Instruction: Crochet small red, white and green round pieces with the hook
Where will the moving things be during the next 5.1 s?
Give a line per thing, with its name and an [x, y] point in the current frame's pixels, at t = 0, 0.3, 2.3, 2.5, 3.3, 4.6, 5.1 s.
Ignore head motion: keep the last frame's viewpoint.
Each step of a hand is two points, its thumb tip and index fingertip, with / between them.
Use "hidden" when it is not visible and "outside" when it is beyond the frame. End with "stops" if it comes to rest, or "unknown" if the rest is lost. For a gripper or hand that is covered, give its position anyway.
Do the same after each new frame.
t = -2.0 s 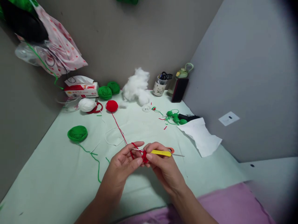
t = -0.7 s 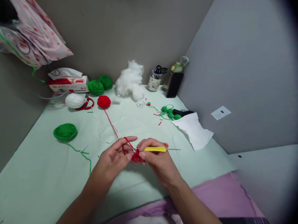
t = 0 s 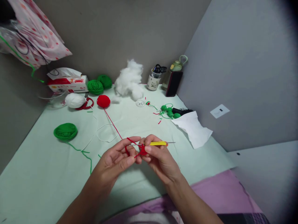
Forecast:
yellow-handled crochet hook: [157, 144] [159, 144] [153, 126] stops
small red crochet piece: [143, 151] [144, 150] [144, 134] stops
red yarn ball: [103, 101] [103, 101] [107, 103] [107, 103] [104, 103] hidden [107, 108]
left hand: [135, 154]/[139, 140] [136, 155]/[139, 141] [105, 107]/[107, 104] unknown
right hand: [144, 148]/[147, 146] [145, 147]/[148, 146] [146, 131]/[147, 132] stops

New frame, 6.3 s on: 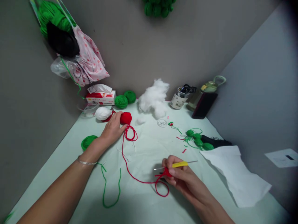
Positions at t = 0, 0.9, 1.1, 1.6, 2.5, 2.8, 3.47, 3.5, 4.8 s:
yellow-handled crochet hook: [179, 164] [181, 165] [181, 165] [182, 166] [189, 166] [218, 201] outside outside outside
small red crochet piece: [167, 172] [169, 174] [169, 175] [169, 174] [173, 173] [188, 201] outside outside outside
red yarn ball: [126, 118] [127, 120] [126, 120] [125, 120] [132, 109] stops
left hand: [125, 124]/[125, 116] [124, 125]/[123, 121] [123, 124]/[121, 124] [119, 121]/[118, 121] [149, 145]/[155, 137] [155, 179]/[168, 153] outside/[174, 206] outside/[172, 205] outside/[159, 206]
right hand: [169, 170]/[170, 171] [171, 171]/[172, 171] [171, 172]/[172, 172] [171, 173]/[171, 172] [176, 171]/[178, 170] [193, 204]/[194, 201] outside outside outside

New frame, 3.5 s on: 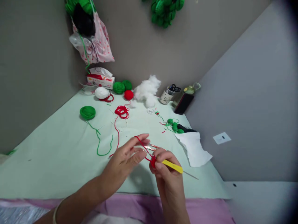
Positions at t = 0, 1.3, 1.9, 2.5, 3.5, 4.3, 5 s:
yellow-handled crochet hook: [171, 166] [164, 171] [165, 163] [168, 165] [170, 167] [175, 179] [172, 173]
small red crochet piece: [153, 162] [144, 164] [148, 161] [149, 159] [144, 159] [143, 159] [148, 162]
left hand: [148, 151]/[151, 137] [146, 156]/[142, 143] [145, 158]/[144, 147] [146, 155]/[145, 144] [145, 155]/[141, 139] [145, 155]/[143, 140] [151, 158]/[150, 147]
right hand: [157, 162]/[159, 164] [145, 162]/[147, 163] [151, 160]/[153, 161] [151, 159]/[154, 162] [154, 162]/[150, 159] [155, 167]/[148, 163] [154, 161]/[149, 160]

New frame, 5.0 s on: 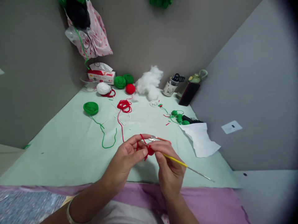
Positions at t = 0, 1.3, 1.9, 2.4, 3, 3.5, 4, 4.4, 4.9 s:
yellow-handled crochet hook: [174, 160] [182, 156] [177, 144] [186, 159] [184, 161] [189, 163] [193, 161] [183, 155] [181, 152]
left hand: [152, 147]/[152, 136] [152, 145]/[151, 134] [156, 149]/[155, 136] [151, 150]/[152, 135] [157, 151]/[155, 137] [153, 144]/[153, 136] [153, 145]/[155, 138] [158, 152]/[155, 136] [154, 148]/[152, 135]
right hand: [156, 149]/[150, 148] [165, 150]/[159, 149] [169, 141]/[161, 145] [167, 154]/[160, 151] [167, 151]/[161, 150] [167, 153]/[162, 150] [170, 153]/[166, 150] [166, 148]/[161, 148] [168, 146]/[161, 147]

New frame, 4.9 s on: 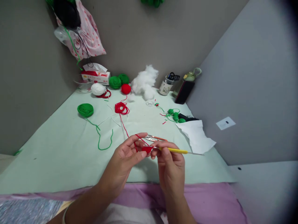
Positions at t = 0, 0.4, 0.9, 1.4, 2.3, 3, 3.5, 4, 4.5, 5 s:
yellow-handled crochet hook: [176, 151] [175, 157] [177, 151] [174, 190] [171, 174] [170, 174] [169, 175] [183, 159] [175, 157] [180, 153]
left hand: [149, 148]/[147, 135] [150, 147]/[146, 134] [153, 150]/[152, 136] [152, 149]/[147, 133] [152, 145]/[153, 136] [152, 145]/[152, 138] [154, 147]/[153, 134] [150, 146]/[149, 134] [152, 148]/[153, 138] [150, 144]/[150, 136]
right hand: [163, 145]/[156, 146] [157, 151]/[152, 149] [165, 147]/[159, 148] [153, 163]/[149, 155] [156, 158]/[151, 151] [156, 157]/[152, 150] [156, 152]/[151, 147] [162, 152]/[155, 150] [159, 149]/[153, 149] [165, 148]/[158, 148]

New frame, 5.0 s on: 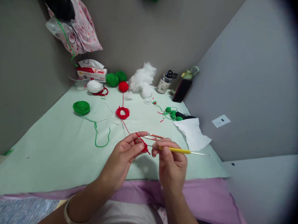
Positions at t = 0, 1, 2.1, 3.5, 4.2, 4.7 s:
yellow-handled crochet hook: [177, 151] [177, 158] [175, 153] [183, 156] stops
left hand: [147, 142]/[147, 134] [151, 147]/[150, 133] [148, 147]/[149, 136] [147, 145]/[145, 143] [147, 145]/[144, 147] [147, 144]/[144, 146]
right hand: [162, 146]/[156, 146] [159, 149]/[157, 147] [160, 147]/[154, 148] [169, 149]/[162, 147] [167, 151]/[160, 151] [166, 151]/[160, 150]

